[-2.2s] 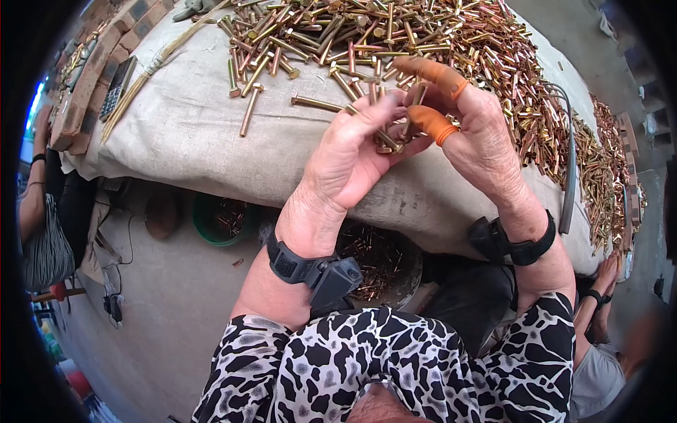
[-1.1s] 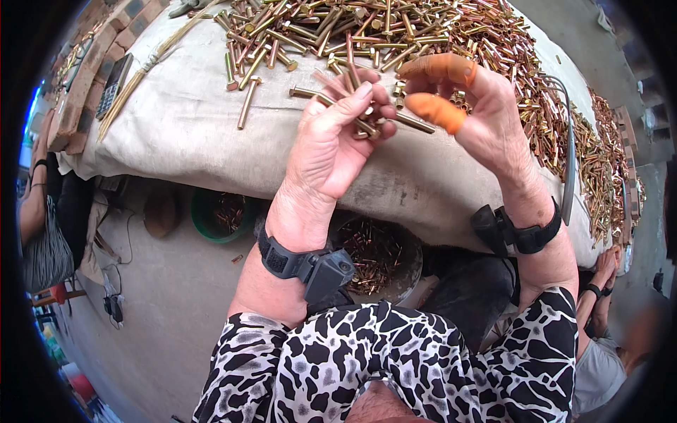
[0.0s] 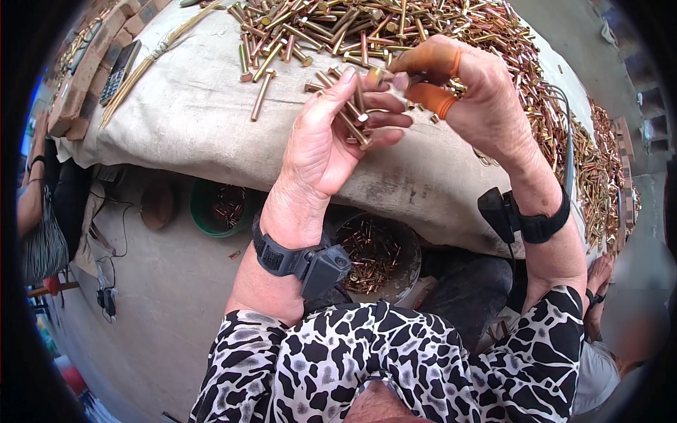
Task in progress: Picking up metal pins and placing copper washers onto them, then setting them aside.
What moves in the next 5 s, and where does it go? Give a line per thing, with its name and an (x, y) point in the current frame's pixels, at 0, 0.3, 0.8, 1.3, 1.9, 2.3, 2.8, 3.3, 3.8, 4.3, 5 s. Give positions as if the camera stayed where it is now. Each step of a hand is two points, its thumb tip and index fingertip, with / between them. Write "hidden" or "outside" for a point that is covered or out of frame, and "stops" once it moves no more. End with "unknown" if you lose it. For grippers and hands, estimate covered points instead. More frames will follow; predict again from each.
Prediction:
bunch of brass hex bolts: (351, 111) (375, 111) (418, 116) (456, 138) (464, 155) (455, 140) (449, 140) (453, 141) (455, 145) (443, 132) (422, 127)
brass hex bolt: hidden hidden hidden hidden (489, 177) (506, 162) (503, 147) (502, 146) (503, 155) (492, 137) (474, 134)
flat copper washer: hidden hidden hidden hidden hidden hidden hidden (494, 139) (522, 147) (480, 145) (457, 142)
left hand: (355, 72)/(381, 77) (391, 97)/(400, 87) (456, 111)/(452, 94) (497, 141)/(497, 137) (497, 164)/(495, 174) (489, 148)/(485, 148) (483, 152)/(482, 154) (485, 154)/(480, 157) (487, 159)/(479, 159) (472, 144)/(468, 147) (453, 140)/(450, 139)
right hand: (413, 86)/(400, 59) (445, 122)/(430, 92) (496, 155)/(484, 123) (528, 131)/(489, 104) (513, 166)/(505, 153) (533, 160)/(529, 147) (537, 144)/(526, 135) (496, 145)/(499, 140) (524, 160)/(529, 152) (513, 136)/(522, 127) (522, 136)/(520, 120)

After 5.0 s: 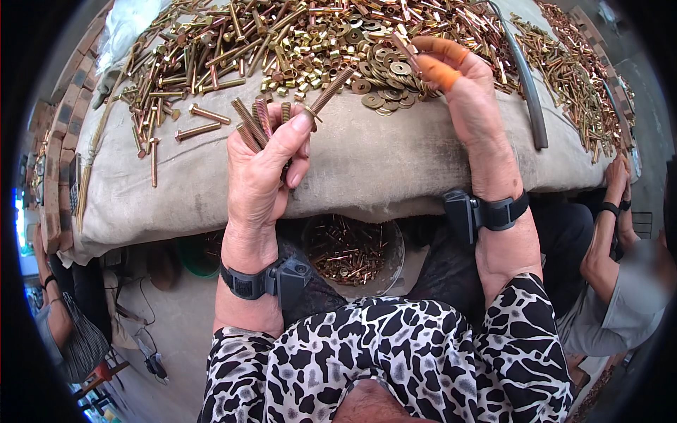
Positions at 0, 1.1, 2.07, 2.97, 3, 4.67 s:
bunch of brass hex bolts: (258, 125) (279, 126) (268, 135) (211, 149) (215, 147) (271, 140)
brass hex bolt: (329, 93) (350, 106) (325, 131) (262, 109) (268, 111) (331, 125)
flat copper washer: (312, 114) (331, 122) hidden (251, 134) (256, 133) hidden
copper-coloured metal sleeve: (406, 53) (395, 88) (339, 123) (263, 110) (269, 111) (330, 126)
small brass nut: hidden hidden hidden (333, 102) (337, 102) (361, 108)
left hand: (301, 116)/(304, 114) (322, 121)/(318, 126) (302, 141)/(306, 136) (239, 134)/(252, 130) (243, 136)/(255, 131) (308, 142)/(305, 137)
right hand: (424, 59)/(417, 42) (403, 94)/(394, 74) (350, 139)/(331, 100) (349, 103)/(336, 88) (354, 102)/(342, 84) (372, 108)/(368, 88)

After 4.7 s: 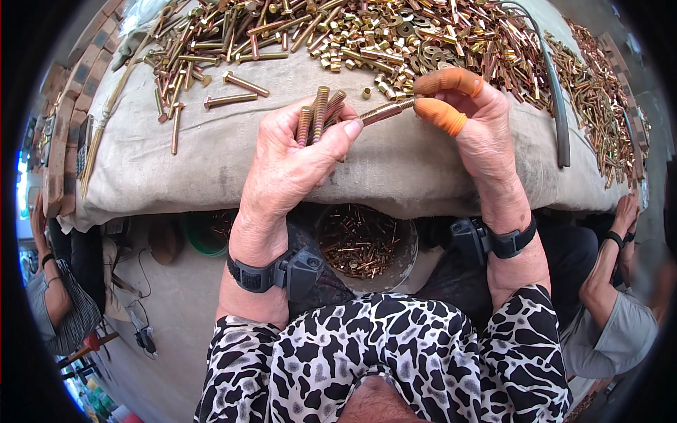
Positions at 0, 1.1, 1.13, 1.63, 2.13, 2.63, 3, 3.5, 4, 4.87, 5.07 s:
bunch of brass hex bolts: (317, 118) (330, 129) (330, 129) (329, 123) (327, 121) (281, 102) (310, 100) (340, 115) (311, 105) (321, 104) (412, 153)
brass hex bolt: (383, 112) (391, 126) (390, 126) (389, 117) (392, 114) (346, 57) (370, 74) (398, 108) (420, 145) hidden hidden
copper-coloured metal sleeve: (381, 113) (389, 126) (388, 126) (387, 118) (388, 115) (345, 59) (368, 75) (396, 109) (421, 145) hidden hidden
small brass nut: (415, 100) (420, 118) (419, 118) (418, 109) (423, 105) (366, 32) (390, 54) (423, 99) hidden hidden hidden
left hand: (358, 126)/(352, 120) (363, 136)/(358, 134) (363, 137)/(359, 135) (363, 131)/(358, 130) (362, 129)/(358, 125) (320, 86)/(322, 77) (348, 93)/(345, 93) (372, 122)/(366, 114) (353, 108)/(349, 101) (357, 113)/(359, 106) (447, 173)/(450, 169)
right hand: (425, 103)/(423, 83) (421, 112)/(417, 112) (421, 112)/(417, 115) (416, 112)/(411, 104) (423, 92)/(403, 92) (468, 149)/(394, 50) (415, 139)/(419, 66) (427, 99)/(420, 96) (460, 111)/(439, 143) unknown

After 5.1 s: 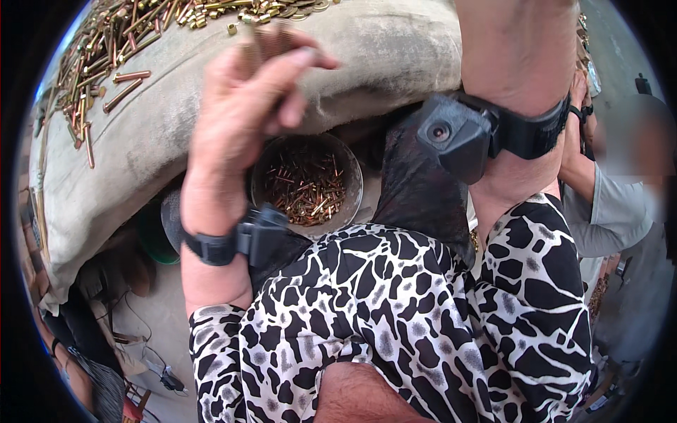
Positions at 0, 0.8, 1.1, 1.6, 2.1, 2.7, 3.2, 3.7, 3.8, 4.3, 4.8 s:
bunch of brass hex bolts: (264, 48) (389, 176) (348, 121) (260, 24) (227, 28) (195, 30) (211, 22) (221, 18) (229, 17) (232, 17) (227, 19)
brass hex bolt: hidden hidden hidden (293, 21) (263, 8) outside outside outside outside outside outside
flat copper washer: hidden hidden hidden hidden hidden hidden outside outside outside (267, 21) (262, 22)
left hand: (307, 49)/(318, 49) (418, 200)/(423, 201) (397, 179)/(400, 179) (310, 19)/(323, 30) (264, 15)/(287, 15) (221, 6)/(237, 8) (245, 4)/(257, 13) (252, 5)/(260, 14) (260, 7)/(265, 17) (259, 14)/(260, 23) (253, 16)/(257, 24)

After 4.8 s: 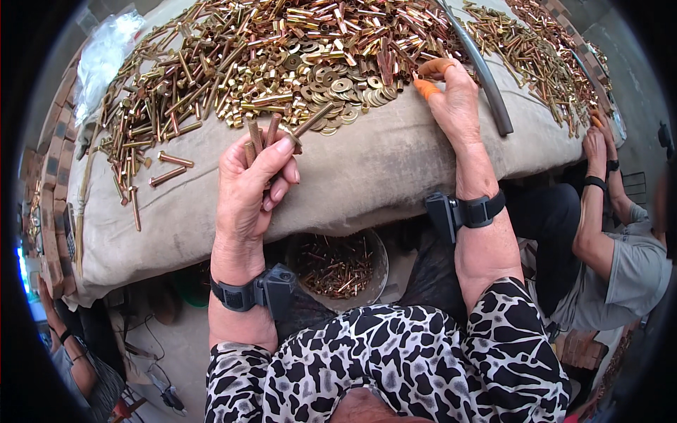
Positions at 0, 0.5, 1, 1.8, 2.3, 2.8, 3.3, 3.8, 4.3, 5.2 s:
bunch of brass hex bolts: (260, 140) (267, 144) (280, 153) (274, 161) (245, 159) (232, 150) (233, 151) (253, 158) (259, 162) (262, 159)
brass hex bolt: (312, 121) (323, 127) (331, 143) (310, 154) (286, 137) (272, 124) (274, 129) (297, 143) (300, 142) (303, 139)
flat copper washer: (293, 143) (301, 144) (312, 152) hidden hidden hidden hidden hidden hidden hidden
copper-coloured metal sleeve: (428, 77) (378, 98) (373, 130) (318, 150) (287, 135) (272, 124) (272, 131) (295, 145) (300, 142) (303, 139)
small brass nut: hidden hidden hidden hidden hidden hidden (319, 114) (315, 125) stops
left hand: (283, 140)/(288, 146) (294, 143)/(295, 145) (308, 157)/(308, 155) (300, 160)/(303, 151) (271, 155)/(274, 152) (256, 148)/(261, 145) (255, 148)/(261, 145) (280, 158)/(282, 157) (284, 159)/(284, 155) (286, 157)/(285, 152)
right hand: (419, 80)/(425, 66) (368, 114)/(376, 93) (358, 146)/(362, 129) (317, 158)/(313, 140) (312, 118)/(311, 108) (332, 101)/(329, 91) (323, 119)/(323, 109) (319, 134)/(317, 112) (320, 126)/(321, 116) (321, 119)/(319, 106)

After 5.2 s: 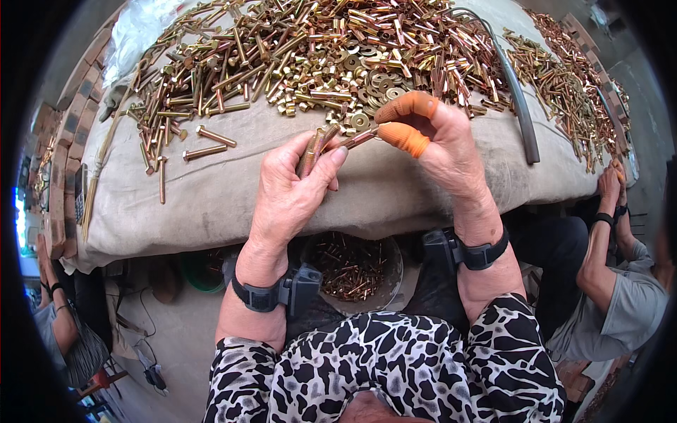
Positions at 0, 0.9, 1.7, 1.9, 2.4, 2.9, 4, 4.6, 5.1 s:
bunch of brass hex bolts: (315, 150) (265, 131) (325, 154) (308, 147) (315, 155) (283, 140) (300, 140) (327, 152) (324, 157)
brass hex bolt: (360, 139) (300, 100) (369, 140) (371, 177) hidden hidden hidden hidden hidden
copper-coloured metal sleeve: (360, 139) (300, 100) (369, 140) (373, 175) hidden hidden hidden hidden hidden
small brass nut: (380, 130) (310, 79) (389, 130) hidden hidden hidden hidden hidden hidden
brass hex bolt: hidden hidden hidden hidden (358, 142) (333, 112) (348, 118) (381, 146) (379, 160)
flat copper washer: hidden hidden hidden hidden hidden hidden (364, 103) (400, 138) (400, 156)
copper-coloured metal sleeve: hidden hidden hidden hidden hidden hidden (487, 113) (435, 131) (420, 152)
left hand: (342, 153)/(338, 148) (294, 120)/(298, 119) (352, 157)/(349, 152) (340, 150)/(338, 142) (348, 157)/(344, 149) (313, 130)/(319, 137) (328, 134)/(335, 144) (358, 155)/(355, 156) (355, 163)/(349, 168)
right hand: (387, 123)/(383, 110) (357, 205)/(336, 98) (385, 121)/(383, 124) (383, 150)/(383, 152) (377, 133)/(376, 139) (369, 125)/(370, 113) (488, 108)/(489, 92) (431, 140)/(427, 123) (423, 155)/(420, 143)

